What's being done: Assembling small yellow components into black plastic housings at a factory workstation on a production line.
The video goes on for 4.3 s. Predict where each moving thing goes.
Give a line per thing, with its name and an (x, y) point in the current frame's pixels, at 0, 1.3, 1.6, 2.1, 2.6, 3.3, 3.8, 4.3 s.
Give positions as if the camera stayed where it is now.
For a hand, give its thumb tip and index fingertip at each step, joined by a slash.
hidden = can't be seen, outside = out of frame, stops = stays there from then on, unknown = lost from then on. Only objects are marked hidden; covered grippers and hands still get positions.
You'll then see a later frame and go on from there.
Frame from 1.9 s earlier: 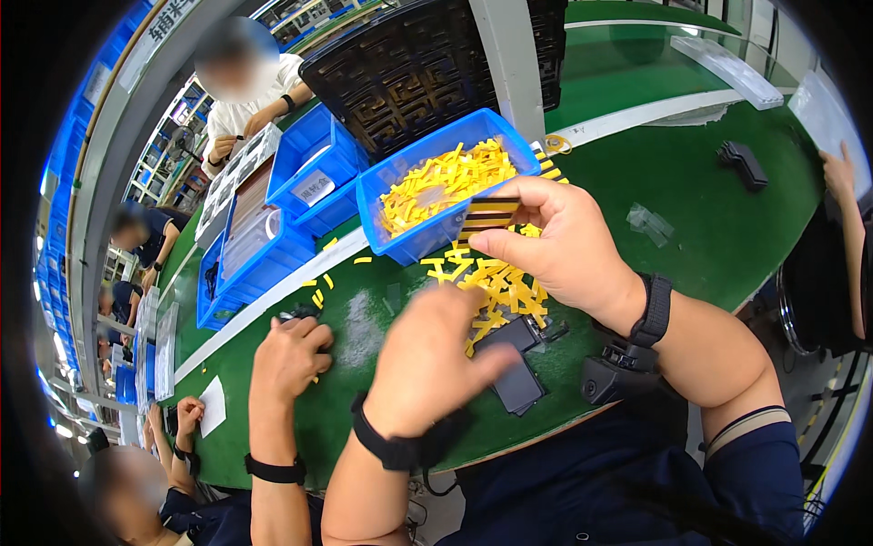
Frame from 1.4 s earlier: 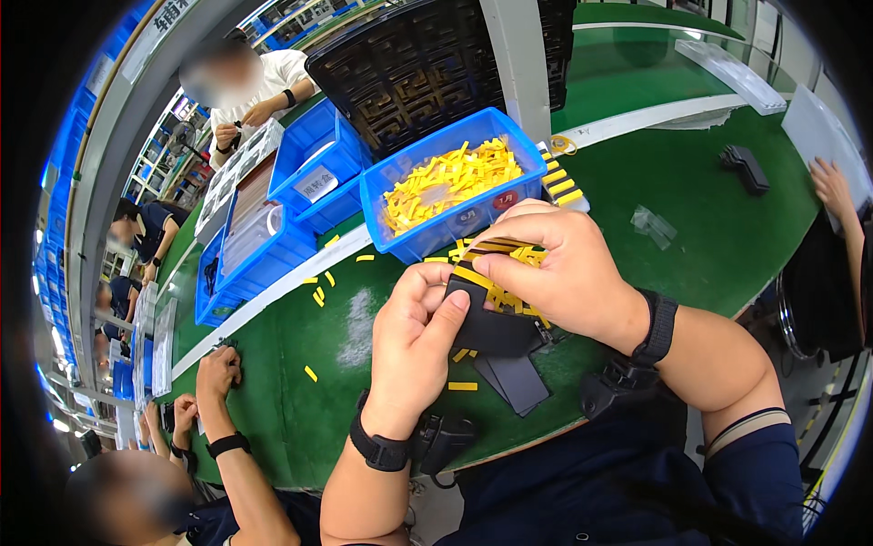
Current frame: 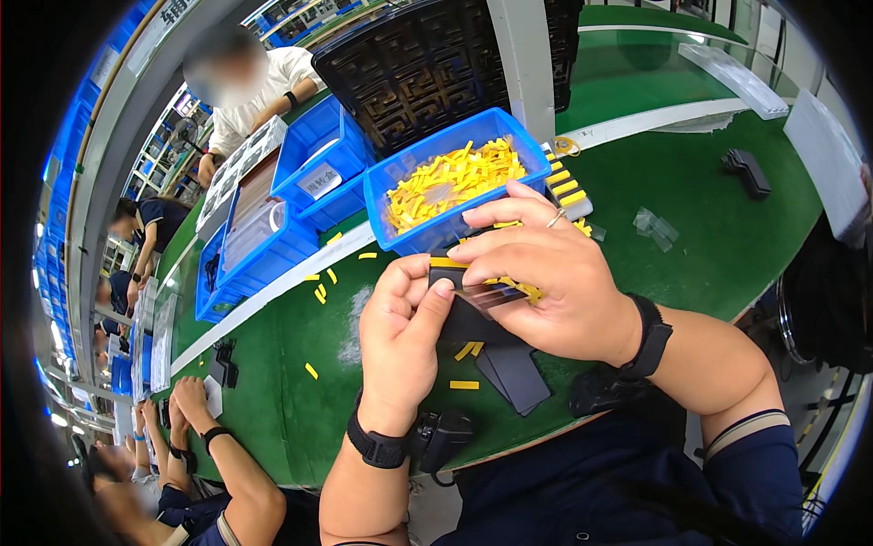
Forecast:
sheet of yellow and black adhesive strips: (488, 291) (473, 278) (506, 197) (509, 199) (497, 211) (493, 223) (480, 262) (493, 233)
black L-shaped plastic housing: (467, 314) (466, 292) (470, 316) (478, 313) (479, 315) (351, 312) (343, 317) (343, 317)
black L-shaped plastic housing: (516, 374) (516, 374) (516, 374) (516, 374) (516, 374) (516, 374) (516, 374) (533, 360)
left hand: (448, 285)/(444, 261) (461, 289)/(444, 261) (427, 279)/(434, 267) (439, 279)/(444, 266) (438, 277)/(444, 265) (326, 278)/(321, 272) (450, 287)/(443, 270) (536, 384)/(524, 316)
right hand: (488, 280)/(481, 272) (487, 288)/(493, 278) (510, 220)/(500, 173) (494, 240)/(488, 227) (486, 240)/(474, 237) (496, 234)/(482, 171) (480, 277)/(473, 259) (492, 243)/(483, 226)

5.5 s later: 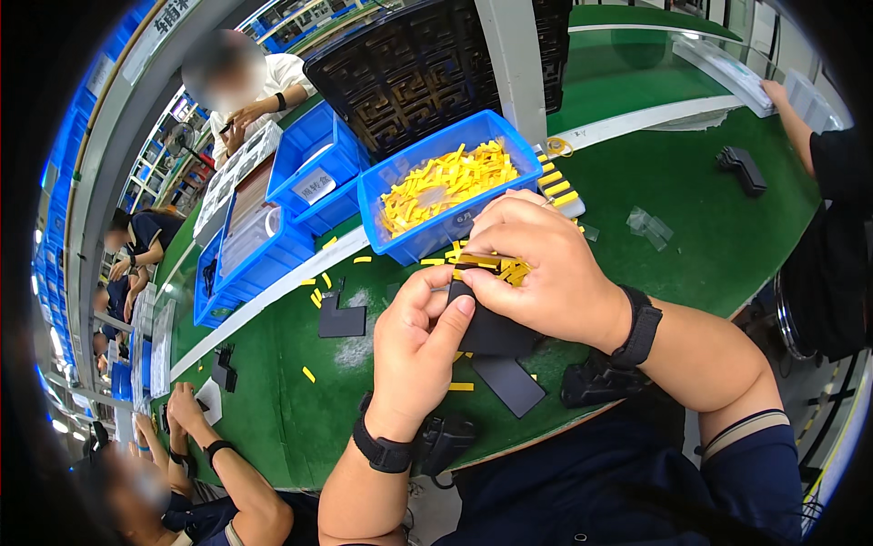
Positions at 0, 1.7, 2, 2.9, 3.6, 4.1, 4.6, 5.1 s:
sheet of yellow and black adhesive strips: (480, 262) (476, 256) (477, 256) (477, 288) (486, 207) (489, 222) (464, 263) (488, 231)
black L-shaped plastic housing: (488, 325) (473, 310) (474, 310) (460, 297) (470, 310) (364, 308) (342, 315) (342, 315)
left hand: (462, 299)/(457, 273) (444, 292)/(442, 260) (444, 291)/(442, 259) (448, 290)/(437, 266) (444, 290)/(441, 264) (341, 280)/(339, 265) (445, 289)/(436, 262) (494, 360)/(471, 306)
right hand: (481, 275)/(477, 249) (492, 261)/(489, 254) (492, 264)/(488, 252) (478, 284)/(484, 272) (482, 239)/(482, 240) (490, 243)/(466, 210) (466, 276)/(452, 241) (485, 240)/(482, 228)

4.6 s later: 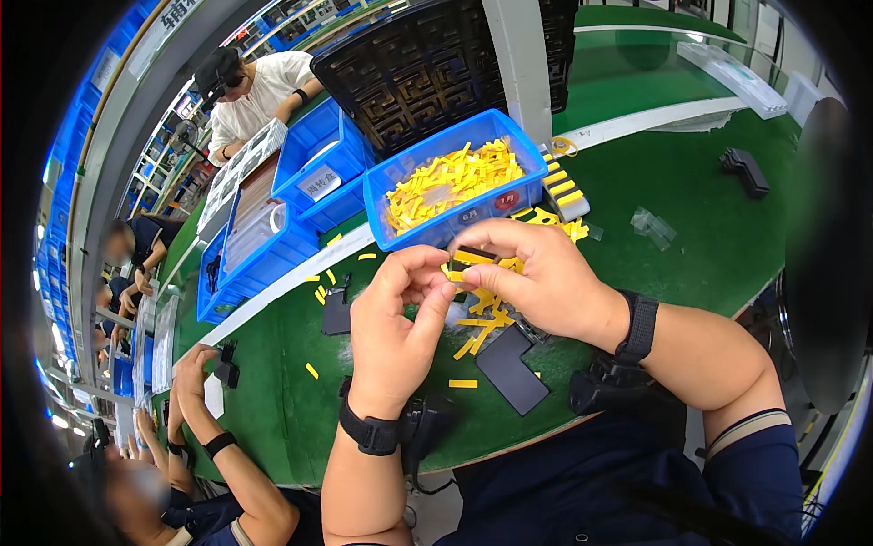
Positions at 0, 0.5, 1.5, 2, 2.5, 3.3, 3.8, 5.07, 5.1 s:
sheet of yellow and black adhesive strips: (468, 262) (493, 230) (486, 255) (477, 264) (466, 258) (458, 280) (480, 252) (478, 221) (478, 221)
black L-shaped plastic housing: (510, 369) (510, 369) (489, 325) (488, 329) (483, 320) (482, 311) stops
left hand: (449, 288)/(440, 261) (497, 359)/(475, 305) (465, 295)/(467, 276) (472, 295)/(470, 275) (460, 293)/(458, 271) (464, 292)/(447, 257) (450, 288)/(444, 258) (444, 285)/(442, 266) (443, 285)/(442, 266)
right hand: (470, 275)/(456, 241) (489, 239)/(486, 227) (481, 269)/(476, 254) (480, 271)/(477, 258) (486, 276)/(484, 256) (482, 285)/(479, 277) (485, 273)/(483, 253) (494, 239)/(486, 226) (492, 240)/(484, 229)

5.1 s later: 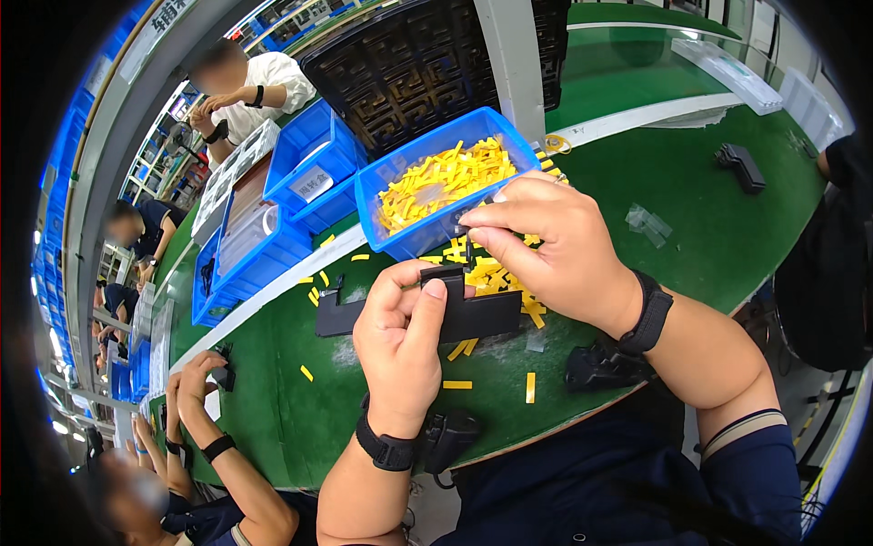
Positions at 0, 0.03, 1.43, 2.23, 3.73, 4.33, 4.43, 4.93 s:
sheet of yellow and black adhesive strips: (471, 218) (470, 219) (449, 279) (449, 292) hidden hidden hidden hidden
black L-shaped plastic housing: (471, 310) (470, 310) (332, 316) stops
stack of black plastic housings: (739, 167) (739, 167) (739, 167) hidden (558, 361) hidden hidden hidden
left hand: (436, 284)/(435, 265) (436, 284)/(434, 264) (434, 290)/(428, 274) (435, 294)/(424, 269) (514, 356)/(487, 268) (429, 360)/(414, 299) (404, 343)/(381, 293) (342, 317)/(311, 283)
right hand: (487, 237)/(478, 224) (485, 237)/(477, 226) (476, 248)/(473, 243) (717, 157)/(723, 137) (548, 365)/(530, 381) (732, 123)/(733, 121) (746, 123)/(750, 116) (750, 106)/(752, 102)

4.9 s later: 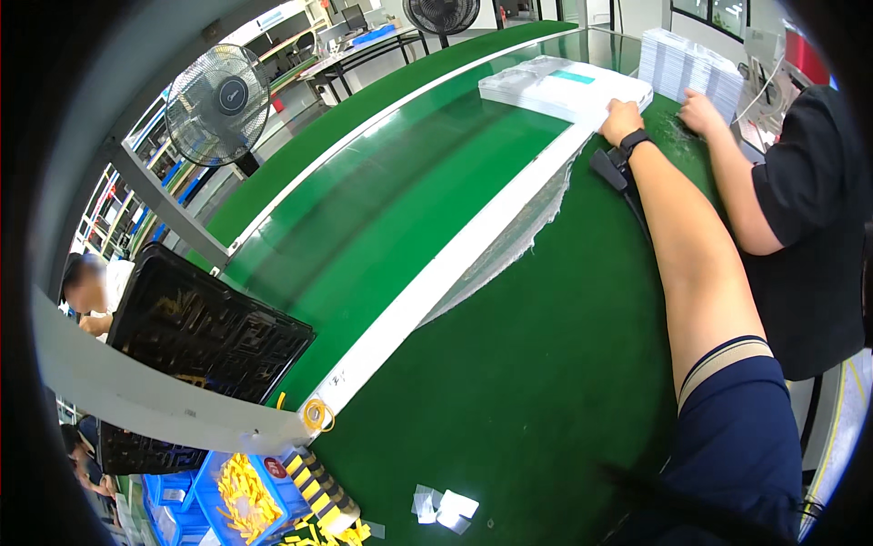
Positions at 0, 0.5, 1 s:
white plastic tray: (565, 90) (547, 299) (563, 405)
right hand: (607, 118)/(608, 110) (678, 367)/(689, 321) (729, 452)/(711, 411)

